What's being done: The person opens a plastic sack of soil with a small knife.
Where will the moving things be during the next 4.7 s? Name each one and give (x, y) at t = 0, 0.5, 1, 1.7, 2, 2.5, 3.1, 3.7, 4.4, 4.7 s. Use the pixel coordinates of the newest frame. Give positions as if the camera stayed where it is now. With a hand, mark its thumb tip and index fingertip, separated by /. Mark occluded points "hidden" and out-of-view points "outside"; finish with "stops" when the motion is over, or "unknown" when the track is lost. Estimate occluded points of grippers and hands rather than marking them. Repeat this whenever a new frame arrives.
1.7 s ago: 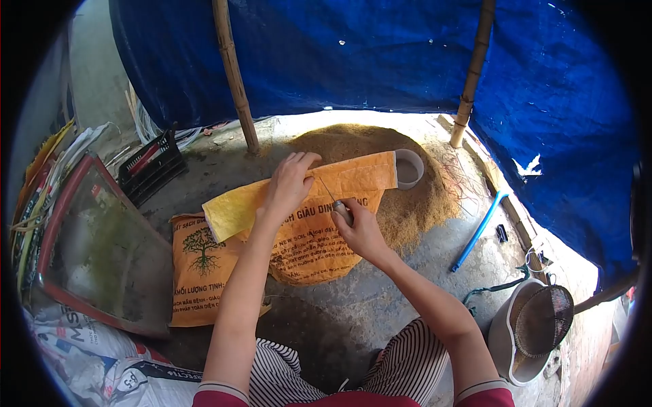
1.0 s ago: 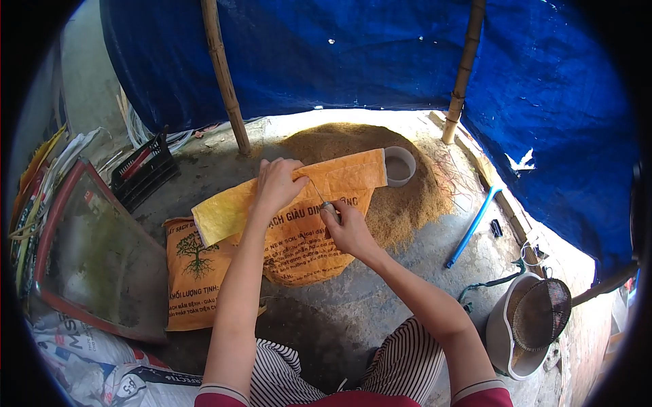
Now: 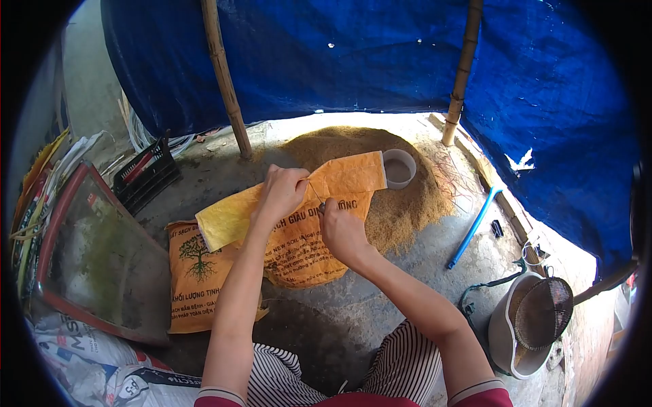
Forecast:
left hand: (305, 180)/(307, 180) (299, 182)/(303, 181) (295, 182)/(301, 182) (297, 192)/(302, 168) (305, 180)/(287, 147) (328, 137)/(335, 170) (292, 174)/(291, 174) (294, 170)/(293, 168) (312, 174)/(309, 170) (311, 172)/(308, 168)
right hand: (319, 204)/(319, 213) (316, 207)/(317, 217) (308, 213)/(317, 208) (311, 206)/(318, 205) (313, 205)/(306, 215) (315, 213)/(309, 219) (314, 211)/(307, 215) (310, 218)/(314, 211) (320, 218)/(325, 205) (324, 216)/(327, 204)

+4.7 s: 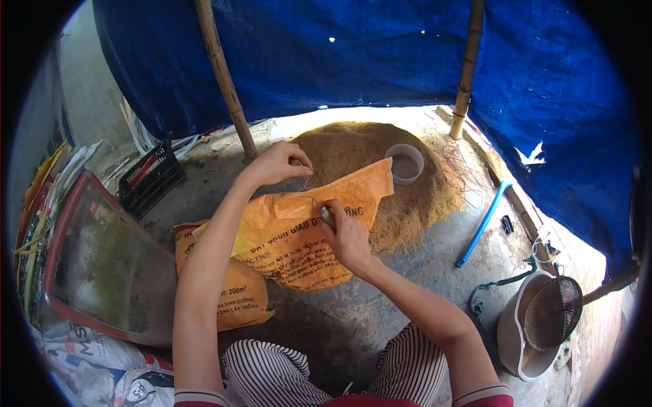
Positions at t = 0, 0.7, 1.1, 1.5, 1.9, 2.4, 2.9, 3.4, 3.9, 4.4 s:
left hand: (310, 175)/(307, 170) (292, 173)/(289, 170) (295, 179)/(291, 175) (291, 173)/(288, 169) (286, 177)/(285, 171) (290, 177)/(288, 175) (286, 178)/(282, 177) (286, 179)/(281, 177) (303, 171)/(299, 167) (297, 179)/(292, 175)

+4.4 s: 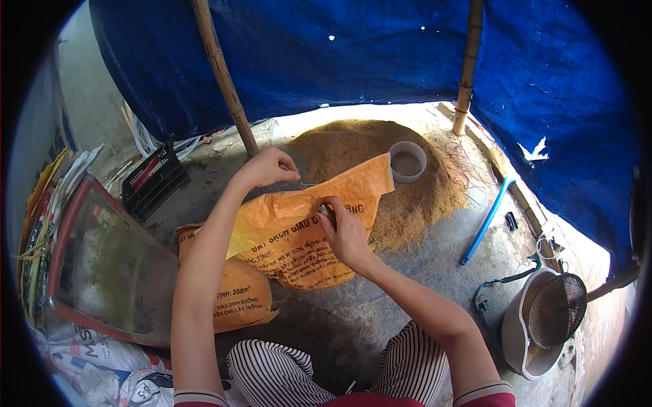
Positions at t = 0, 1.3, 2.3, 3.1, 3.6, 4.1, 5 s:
orange plastic soil sack with folded top: (303, 226) (300, 233) (298, 231) (293, 234) (291, 235) (287, 237) (292, 232)
small thin knife with wooden handle: (323, 210) (320, 211) (337, 229) (323, 206) (333, 213) stops
left hand: (297, 179)/(293, 175) (301, 193)/(290, 186) (303, 188)/(295, 179) (297, 188)/(292, 184) (295, 188)/(290, 184) (300, 198)/(294, 190) (297, 188)/(297, 188)
right hand: (321, 217)/(326, 205) (315, 214)/(324, 207) (325, 200)/(310, 190) (303, 210)/(314, 200) (314, 200)/(316, 198) (321, 192)/(320, 192) (313, 193)/(316, 201)

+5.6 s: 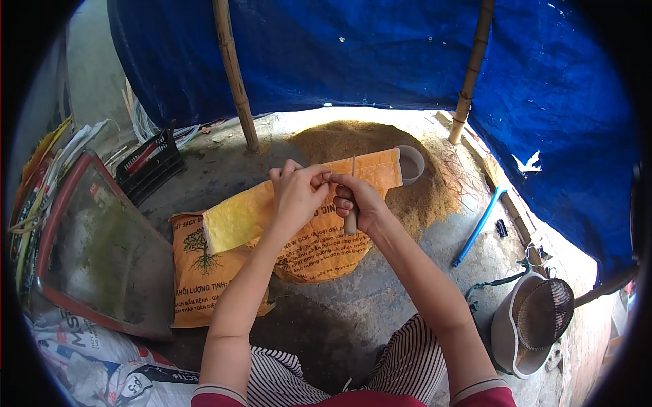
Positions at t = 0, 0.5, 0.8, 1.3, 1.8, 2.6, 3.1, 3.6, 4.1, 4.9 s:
orange plastic soil sack with folded top: (312, 219) (309, 219) (306, 219) (293, 221) (315, 220) (317, 219) (315, 219) (317, 222) (318, 219) (313, 219)
small thin knife with wooden handle: (351, 203) (355, 202) (335, 178) (367, 164) (357, 154) (361, 157) (358, 159) (352, 164) (357, 158) (353, 158)
thin white string: (329, 180) (301, 157) (252, 155) (187, 253) (239, 208) (291, 168) (254, 178) hidden hidden (308, 178)
left hand: (327, 183)/(329, 176) (279, 155)/(285, 155) (197, 156)/(208, 149) (125, 183)/(137, 193) (310, 155)/(310, 153) (277, 166)/(274, 163) (241, 164)/(235, 153) (334, 191)/(325, 182) (316, 185)/(313, 170) (293, 179)/(287, 179)
right hand: (336, 176)/(331, 179) (338, 178)/(334, 179) (324, 173)/(330, 156) (340, 174)/(337, 171) (357, 158)/(346, 139) (356, 164)/(350, 162) (348, 170)/(346, 158) (346, 180)/(348, 173) (349, 173)/(351, 168) (344, 171)/(346, 168)

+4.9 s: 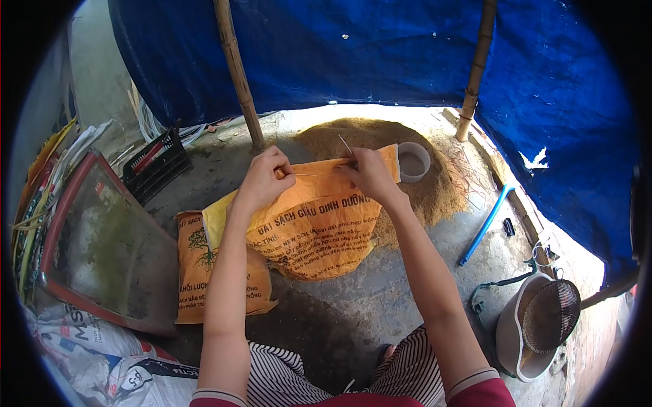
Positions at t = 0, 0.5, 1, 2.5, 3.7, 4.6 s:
small thin knife with wooden handle: (351, 154) (356, 153) (354, 154) (333, 155) (340, 153) (348, 153)
thin white string: (306, 175) (305, 175) (291, 164) hidden hidden hidden
left hand: (291, 176)/(284, 176) (295, 176)/(287, 176) (287, 166)/(279, 166) (317, 185)/(309, 160) (229, 184)/(228, 182) (315, 182)/(309, 157)
right hand: (342, 168)/(344, 164) (346, 167)/(347, 165) (344, 168)/(347, 165) (333, 167)/(332, 151) (329, 164)/(326, 154) (333, 161)/(335, 156)

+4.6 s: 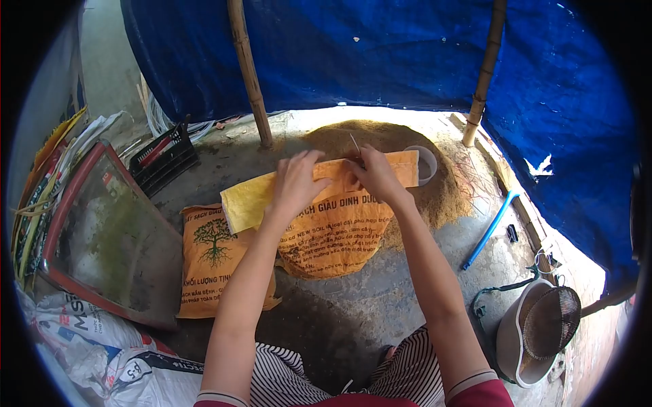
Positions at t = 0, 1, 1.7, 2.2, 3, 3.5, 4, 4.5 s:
small thin knife with wooden handle: (360, 153) (346, 207) (345, 206) (347, 202) (338, 193) (334, 215) (341, 215) (342, 217)
left hand: (328, 179)/(322, 155) (314, 166)/(310, 160) (320, 173)/(315, 166) (321, 171)/(324, 165) (319, 170)/(317, 162) (324, 184)/(322, 171) (331, 130)/(327, 141) (323, 158)/(320, 169)
right hand: (345, 159)/(347, 155) (330, 188)/(327, 200) (329, 187)/(324, 197) (328, 190)/(331, 190) (325, 180)/(329, 190) (325, 190)/(324, 197) (329, 201)/(326, 207) (330, 199)/(325, 206)

